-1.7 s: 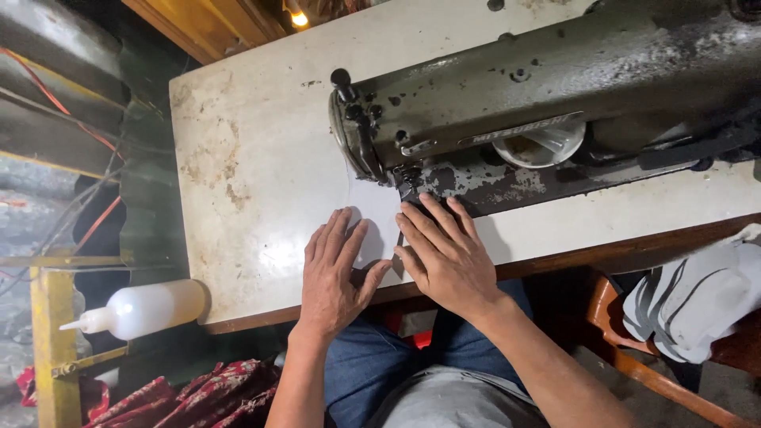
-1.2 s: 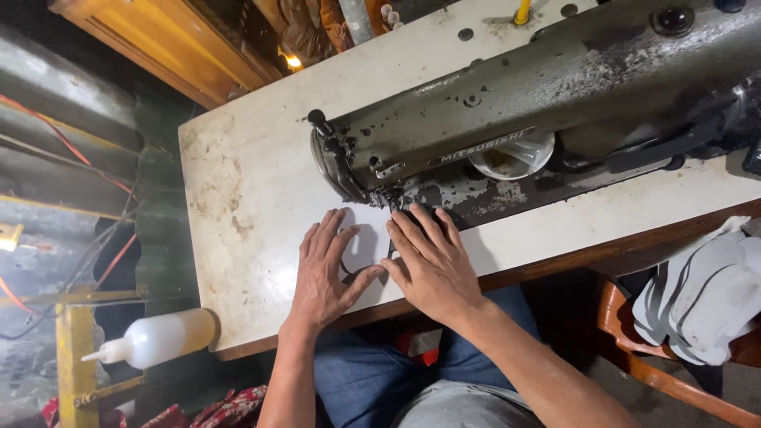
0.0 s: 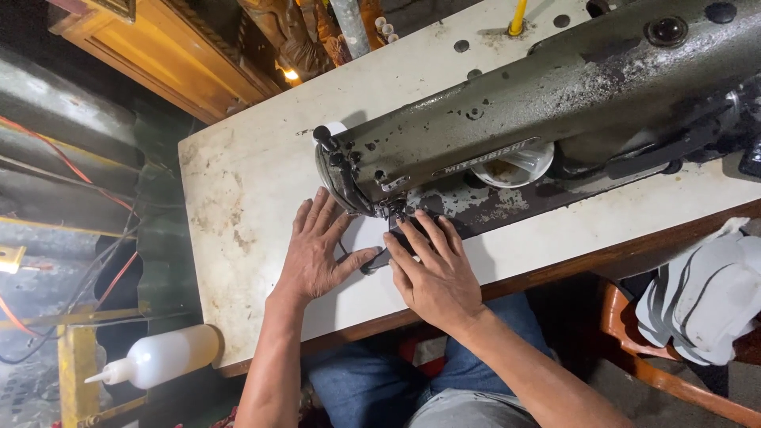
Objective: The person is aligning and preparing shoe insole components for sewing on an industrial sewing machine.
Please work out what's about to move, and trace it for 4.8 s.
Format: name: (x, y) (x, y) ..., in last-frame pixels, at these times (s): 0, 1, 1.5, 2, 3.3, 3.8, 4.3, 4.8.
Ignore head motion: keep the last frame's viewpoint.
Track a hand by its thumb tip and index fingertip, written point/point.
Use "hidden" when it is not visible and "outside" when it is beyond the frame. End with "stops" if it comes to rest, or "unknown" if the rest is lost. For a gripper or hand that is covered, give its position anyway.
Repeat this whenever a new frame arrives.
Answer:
white shoe insole: (354, 196) (336, 198) (326, 212) (329, 242) (377, 270) (375, 255) (374, 248) (370, 242)
left hand: (379, 253)/(359, 199) (378, 243)/(360, 208) (377, 252)/(353, 217) (379, 266)/(348, 234) (413, 350)/(392, 321) (415, 329)/(383, 289) (411, 319)/(379, 266) (409, 312)/(377, 258)

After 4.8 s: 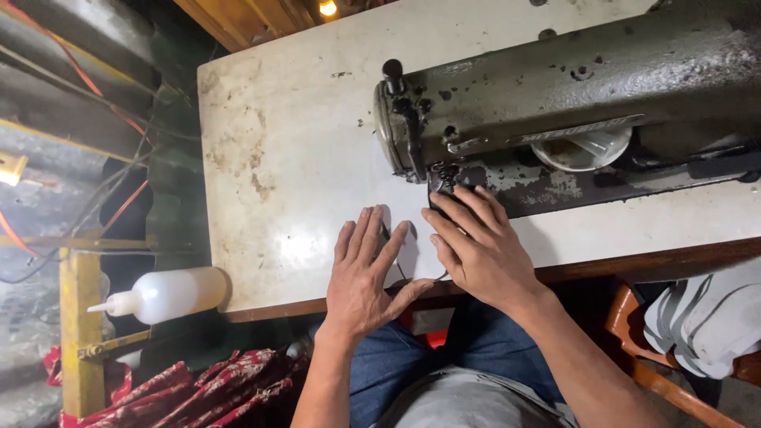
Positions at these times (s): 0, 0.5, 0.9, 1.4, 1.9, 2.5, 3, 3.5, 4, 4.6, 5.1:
white shoe insole: (404, 204) (405, 199) (406, 192) (407, 183) (407, 170) (402, 144) (403, 133) (381, 135) (353, 182) (367, 226) (410, 228)
left hand: (435, 284)/(409, 223) (435, 272)/(400, 209) (430, 261)/(395, 200) (426, 251)/(392, 187) (420, 238)/(390, 176) (418, 220)/(389, 156) unknown
right hand: (433, 234)/(427, 212) (439, 238)/(428, 221) (437, 239)/(429, 222) (438, 243)/(431, 224) (440, 241)/(431, 226) (435, 238)/(428, 211) (426, 235)/(425, 202) (419, 232)/(422, 195) (424, 229)/(424, 195) (425, 228)/(426, 196) (434, 224)/(432, 194)

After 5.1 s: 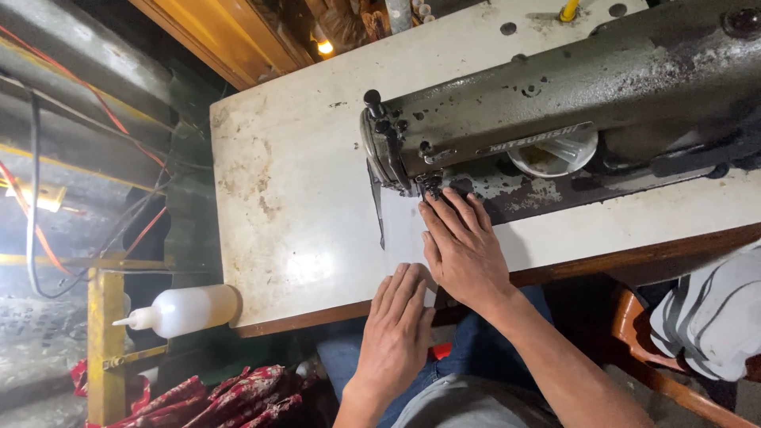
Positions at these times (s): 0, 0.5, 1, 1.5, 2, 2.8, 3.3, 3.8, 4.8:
white shoe insole: (404, 238) (405, 235) (415, 228) (418, 227) (386, 215) (420, 210) (422, 208) (413, 193) (399, 151)
left hand: (432, 310)/(424, 278) (431, 306)/(417, 271) (423, 304)/(417, 278) (413, 286)/(402, 260) (392, 275)/(380, 245) (417, 258)/(406, 236) (423, 255)/(414, 232) (408, 238)/(397, 215) (408, 224)/(395, 203)
right hand: (426, 233)/(422, 205) (426, 236)/(421, 207) (426, 262)/(415, 239) (436, 274)/(426, 254) (493, 342)/(476, 311) (696, 331)/(739, 341) (758, 350)/outside outside (685, 325)/(719, 336)

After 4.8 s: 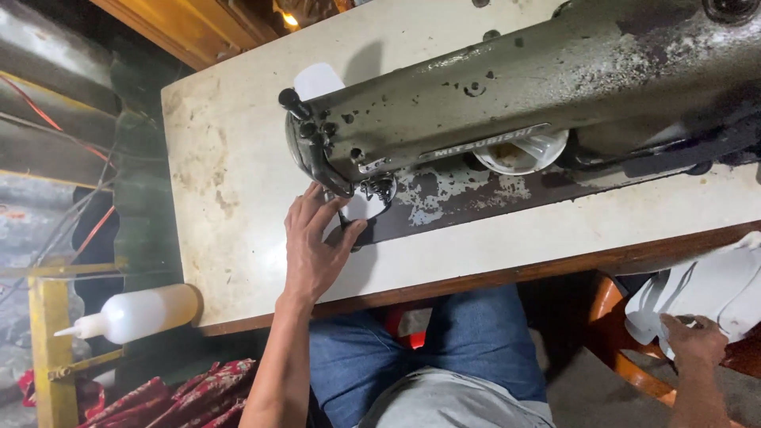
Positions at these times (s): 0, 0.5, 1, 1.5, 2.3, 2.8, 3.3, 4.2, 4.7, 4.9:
white shoe insole: (345, 145) (331, 137) (313, 146) (271, 123) (175, 125) (175, 127) (175, 127) (188, 116) stops
white shoe insole: (708, 297) (708, 291) (698, 300) (730, 311) (422, 328) (365, 298) (360, 271) (352, 244) (355, 230) (352, 226)
left hand: (362, 223)/(348, 200) (354, 215)/(339, 193) (337, 206)/(335, 184) (327, 191)/(310, 161) (236, 209)/(205, 177) (328, 261)/(350, 235) (347, 239)/(356, 212) (227, 174)/(215, 147) (246, 200)/(230, 173) (331, 255)/(320, 225)
right hand: (663, 311)/(696, 321) (652, 311)/(709, 332) (670, 317)/(702, 337) (733, 364)/(743, 368) (449, 385)/(438, 340) (381, 335)/(370, 295) (367, 307)/(365, 267) (352, 333)/(360, 285) (348, 316)/(352, 269) (346, 311)/(357, 266)

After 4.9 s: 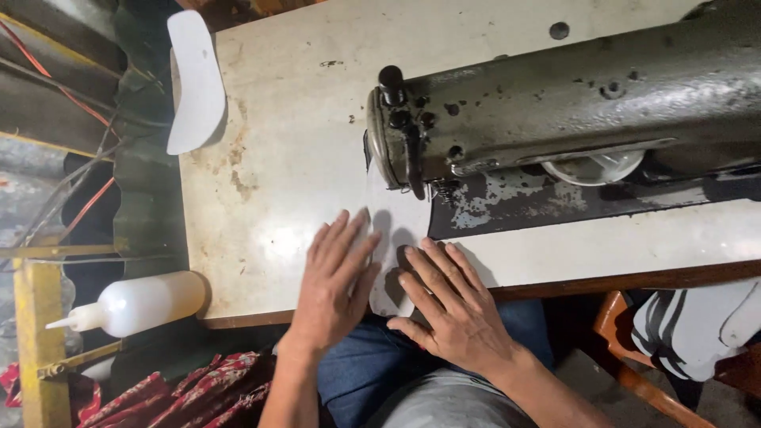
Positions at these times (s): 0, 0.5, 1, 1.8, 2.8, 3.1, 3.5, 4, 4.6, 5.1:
white shoe insole: (398, 228) (405, 231) (408, 229) (408, 217) (403, 200) (404, 195) (407, 175) (391, 158) (384, 156) (360, 160)
left hand: (369, 257)/(368, 226) (393, 282)/(400, 247) (408, 293)/(403, 248) (411, 274)/(398, 221) (407, 253)/(393, 197) (406, 245)/(387, 191) (412, 236)/(388, 181) (408, 223)/(390, 172) (409, 216)/(389, 165) (407, 219)/(388, 171)
right hand: (386, 322)/(400, 272) (398, 317)/(420, 251) (540, 315)/(549, 279) (605, 286)/(589, 274) outside outside outside (639, 279)/(647, 250) (431, 271)/(434, 218) (417, 258)/(432, 204)

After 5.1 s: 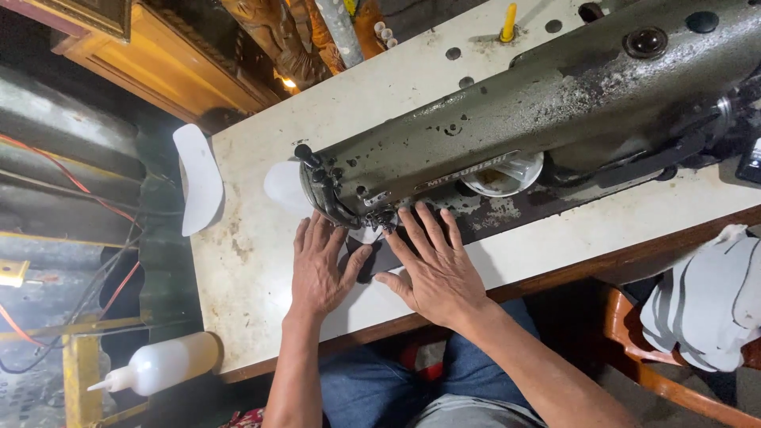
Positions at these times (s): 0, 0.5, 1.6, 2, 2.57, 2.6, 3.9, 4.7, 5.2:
white shoe insole: (321, 208) (315, 246) (381, 288) (385, 273) (379, 270) (380, 269) (368, 259) (362, 247) (365, 234)
left hand: (371, 250)/(351, 213) (375, 263)/(358, 232) (397, 317)/(388, 283) (411, 328)/(384, 287) (413, 324)/(374, 280) (412, 324)/(373, 282) (380, 301)/(359, 254) (370, 286)/(350, 238) (371, 274)/(355, 229)
right hand: (377, 279)/(387, 232) (379, 279)/(386, 232) (392, 265)/(383, 233) (398, 264)/(388, 231) (402, 263)/(390, 232) (401, 265)/(389, 233) (394, 271)/(390, 243) (393, 269)/(388, 243) (401, 266)/(394, 240)

